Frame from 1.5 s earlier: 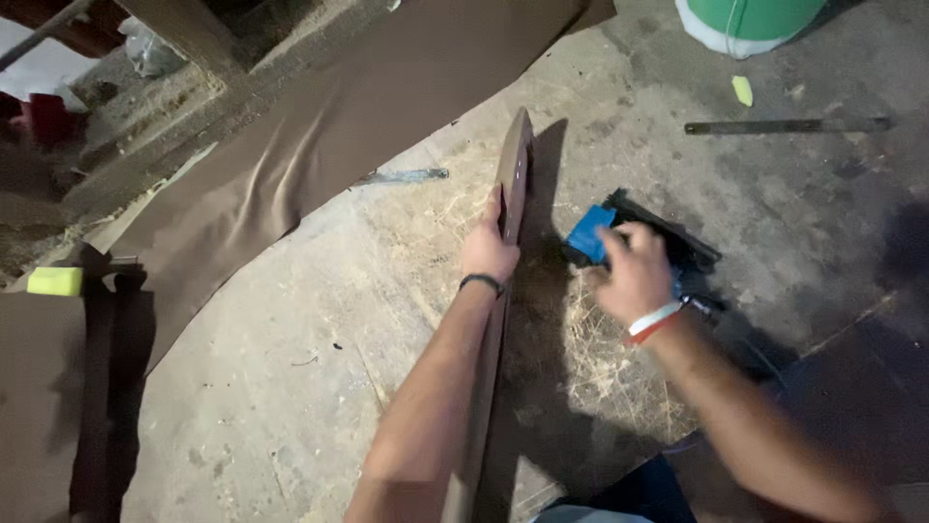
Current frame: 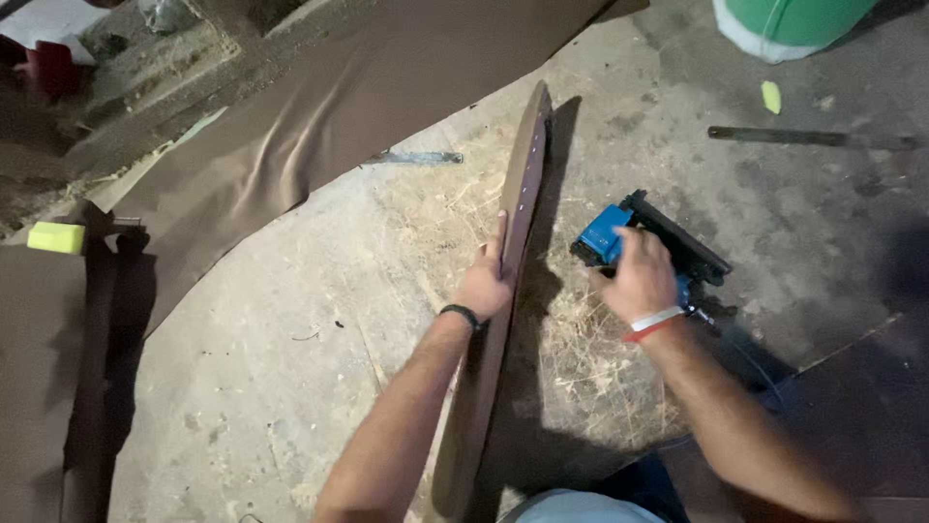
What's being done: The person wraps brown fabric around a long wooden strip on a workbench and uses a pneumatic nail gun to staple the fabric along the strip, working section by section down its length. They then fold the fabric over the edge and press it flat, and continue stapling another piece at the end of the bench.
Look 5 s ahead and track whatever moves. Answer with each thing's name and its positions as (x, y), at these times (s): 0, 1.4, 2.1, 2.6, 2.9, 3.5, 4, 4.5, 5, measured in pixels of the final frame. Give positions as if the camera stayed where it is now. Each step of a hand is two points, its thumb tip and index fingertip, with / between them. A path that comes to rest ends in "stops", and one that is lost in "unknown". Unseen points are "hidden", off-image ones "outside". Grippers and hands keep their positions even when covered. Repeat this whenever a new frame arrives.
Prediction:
long wooden strip wrapped in brown fabric: (498, 305) (498, 307) (508, 299) (505, 296) (503, 292) (500, 291) (501, 294) (503, 276) (499, 255)
blue pneumatic nail gun: (642, 250) (594, 248) (632, 256) (632, 256) (632, 256) (587, 241) (552, 260) (587, 259) (627, 272)
left hand: (507, 276)/(496, 211) (498, 275)/(490, 214) (491, 334)/(486, 303) (524, 264)/(502, 223) (503, 288)/(487, 233) (495, 281)/(476, 228) (504, 286)/(482, 228) (495, 290)/(476, 225) (485, 321)/(468, 287)
right hand: (582, 273)/(622, 227) (583, 267)/(605, 243) (535, 241)/(521, 254) (522, 245)/(513, 258) (516, 257)/(526, 254) (571, 256)/(587, 248) (545, 276)/(559, 254) (582, 278)/(596, 243) (513, 245)/(492, 255)

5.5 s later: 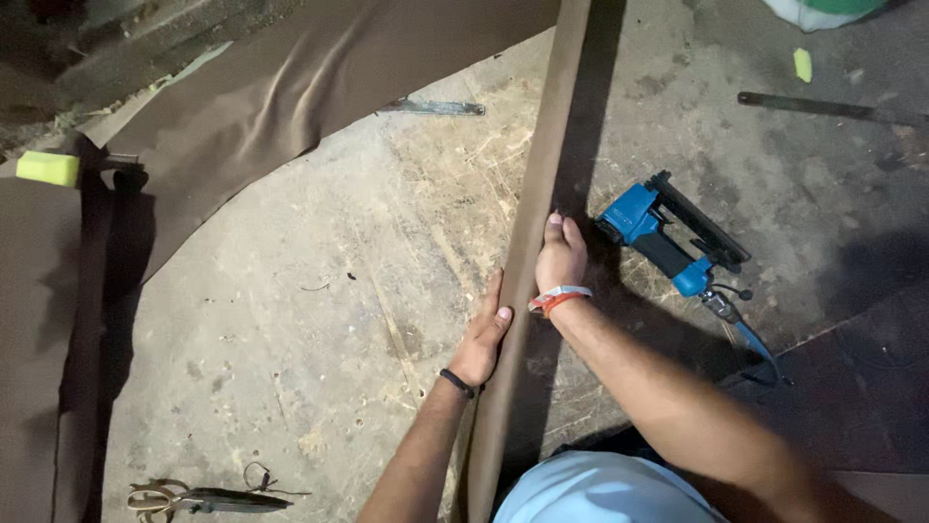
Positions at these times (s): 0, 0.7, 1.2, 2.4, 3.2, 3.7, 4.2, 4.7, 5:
long wooden strip wrapped in brown fabric: (534, 211) (534, 188) (527, 196) (527, 203) (560, 209) (565, 207) (561, 192) (556, 190) (552, 189)
blue pneumatic nail gun: (662, 232) (662, 232) (657, 225) (587, 233) (680, 252) (680, 252) (680, 252) (663, 232) (615, 229)
left hand: (507, 310)/(496, 274) (537, 241)/(516, 196) (512, 254)/(496, 190) (510, 260)/(495, 194) (524, 324)/(511, 287) (540, 297)/(522, 257) (544, 263)/(528, 210) (533, 266)/(523, 204) (525, 267)/(524, 202)
right hand: (555, 211)/(545, 226) (537, 197)/(529, 214) (626, 253)/(666, 193) (576, 261)/(592, 247) (566, 231)/(555, 241) (579, 231)/(562, 241) (550, 220)/(550, 236) (642, 255)/(673, 212) (601, 249)/(615, 234)

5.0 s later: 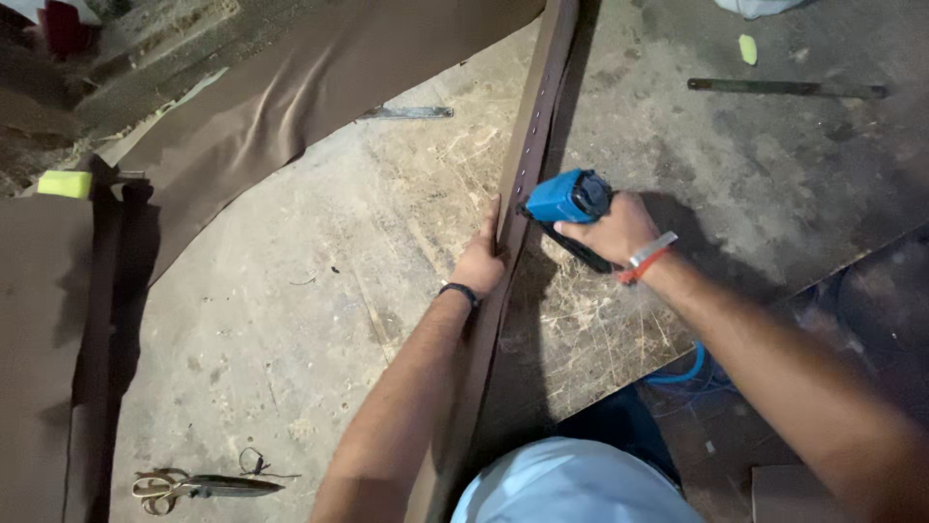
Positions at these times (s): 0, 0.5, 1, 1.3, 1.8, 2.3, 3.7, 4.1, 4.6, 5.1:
long wooden strip wrapped in brown fabric: (518, 182) (523, 182) (527, 175) (559, 177) (569, 169) (560, 170) (556, 167) (558, 163) (562, 171) (566, 199)
blue pneumatic nail gun: (573, 212) (560, 234) (629, 230) (649, 233) (649, 233) (649, 233) (584, 251) (610, 249) (643, 256) (643, 256)
left hand: (499, 257)/(493, 195) (505, 258)/(493, 192) (520, 246)/(507, 179) (542, 255)/(522, 216) (519, 329)/(507, 290) (548, 249)/(530, 206) (516, 275)/(513, 211) (521, 283)/(520, 210) (522, 334)/(496, 284) (534, 385)/(514, 321)
right hand: (564, 233)/(578, 220) (549, 259)/(556, 235) (602, 255)/(621, 209) (555, 236)/(538, 252) (572, 240)/(557, 252) (553, 234)/(539, 241) (572, 277)/(586, 258) (608, 271)/(619, 241) (530, 282)/(525, 305) (559, 298)/(544, 307)

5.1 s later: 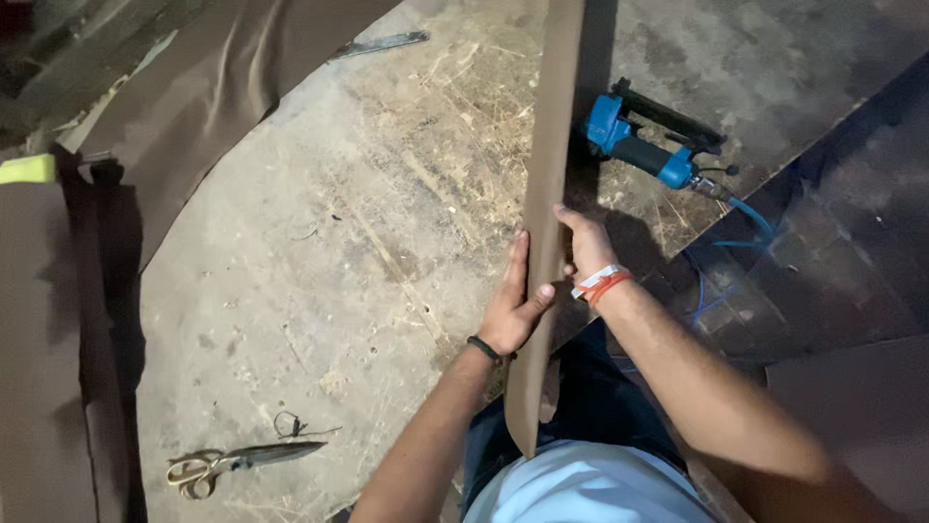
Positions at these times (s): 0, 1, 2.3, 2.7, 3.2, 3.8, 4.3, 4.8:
long wooden strip wrapped in brown fabric: (555, 94) (550, 93) (528, 77) (526, 80) (536, 87) (558, 99) (545, 101) (528, 103)
blue pneumatic nail gun: (640, 141) (640, 141) (590, 154) (581, 192) (645, 165) (647, 175) (647, 175) (626, 163)
left hand: (553, 289)/(522, 233) (554, 202)/(527, 158) (517, 212)/(506, 143) (520, 221)/(505, 144) (552, 209)/(519, 162) (534, 305)/(515, 261) (543, 264)/(516, 214) (521, 268)/(501, 204)
right hand: (562, 204)/(547, 218) (558, 189)/(540, 200) (581, 181)/(595, 174) (576, 220)/(581, 199) (602, 222)/(611, 179) (570, 235)/(550, 240) (545, 233)/(531, 243) (616, 190)/(625, 129)

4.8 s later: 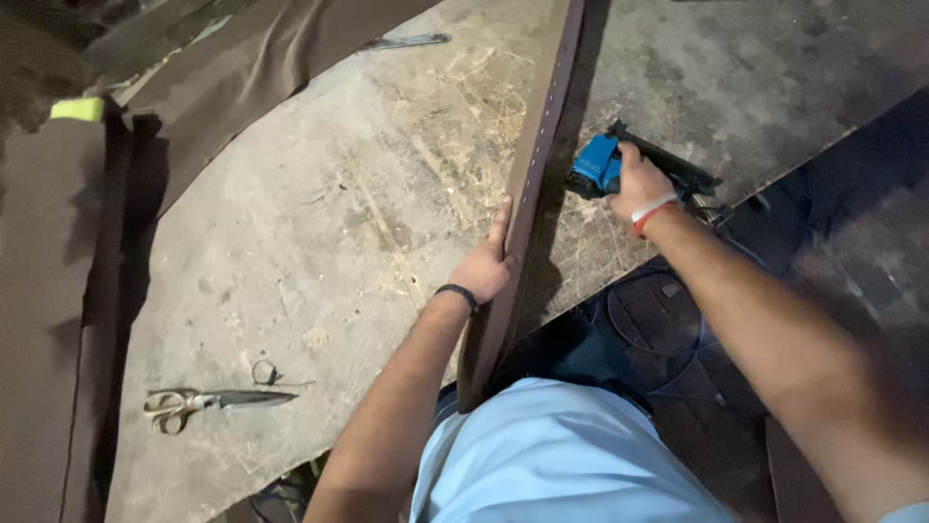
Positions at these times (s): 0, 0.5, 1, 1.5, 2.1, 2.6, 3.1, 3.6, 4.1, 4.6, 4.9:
long wooden strip wrapped in brown fabric: (543, 116) (538, 115) (538, 119) (518, 131) (510, 89) stops
blue pneumatic nail gun: (624, 170) (569, 211) (560, 246) (634, 196) (587, 196) (692, 116) (667, 45) (651, 53) (644, 58) (670, 14) (678, 14)
left hand: (514, 260)/(502, 197) (507, 257)/(498, 194) (501, 273)/(496, 193) (463, 255)/(457, 209) (538, 222)/(520, 173) (618, 198)/(602, 199) (629, 133)/(613, 133) (617, 136)/(600, 134) (613, 136)/(602, 128) (642, 105)/(626, 100) (658, 99)/(638, 93)
right hand: (614, 197)/(627, 141) (560, 234)/(573, 220) (552, 274)/(559, 247) (614, 215)/(628, 218) (598, 185)/(569, 181) (701, 103)/(683, 115) outside outside outside outside outside

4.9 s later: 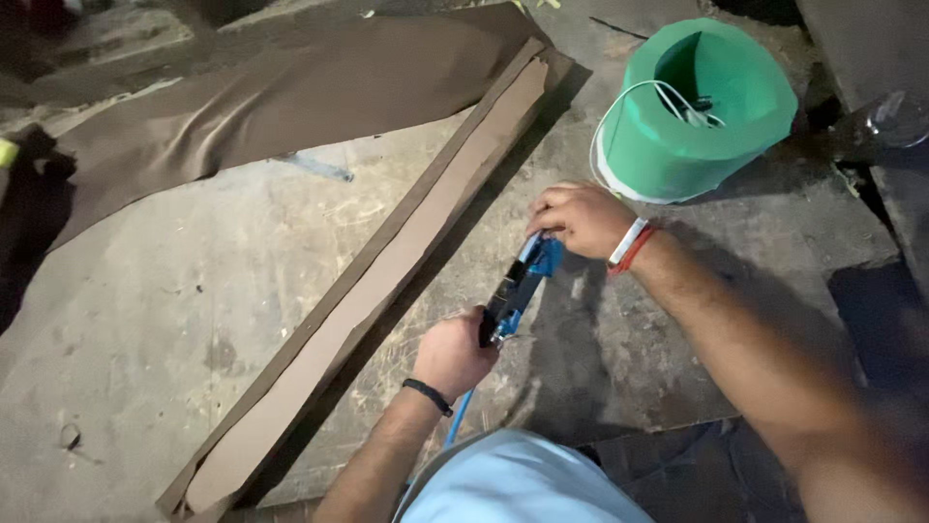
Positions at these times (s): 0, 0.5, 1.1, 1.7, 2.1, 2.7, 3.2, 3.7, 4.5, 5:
long wooden strip wrapped in brown fabric: (386, 276) (386, 276) (386, 276) (373, 271) (392, 295) (436, 319) (450, 307) (449, 312) (446, 291) (457, 272)
blue pneumatic nail gun: (520, 286) (511, 295) (480, 298) (421, 303) (468, 357) (480, 383) (480, 383) (480, 383) (483, 364) (413, 398)
left hand: (492, 345)/(481, 328) (485, 368)/(476, 341) (429, 303)/(454, 313) (308, 391)/(298, 367) (278, 468)/(269, 430) (347, 493)/(348, 429) (353, 469)/(371, 421) (387, 454)/(386, 393) (386, 400)/(385, 347) (388, 384)/(390, 333)
right hand: (548, 235)/(529, 232) (558, 269)/(549, 246) (499, 269)/(499, 279) (432, 307)/(457, 307) (474, 356)/(473, 335) (417, 409)/(407, 410) (423, 412)/(415, 421) (424, 413)/(414, 414) (477, 362)/(493, 326) (429, 396)/(451, 383)

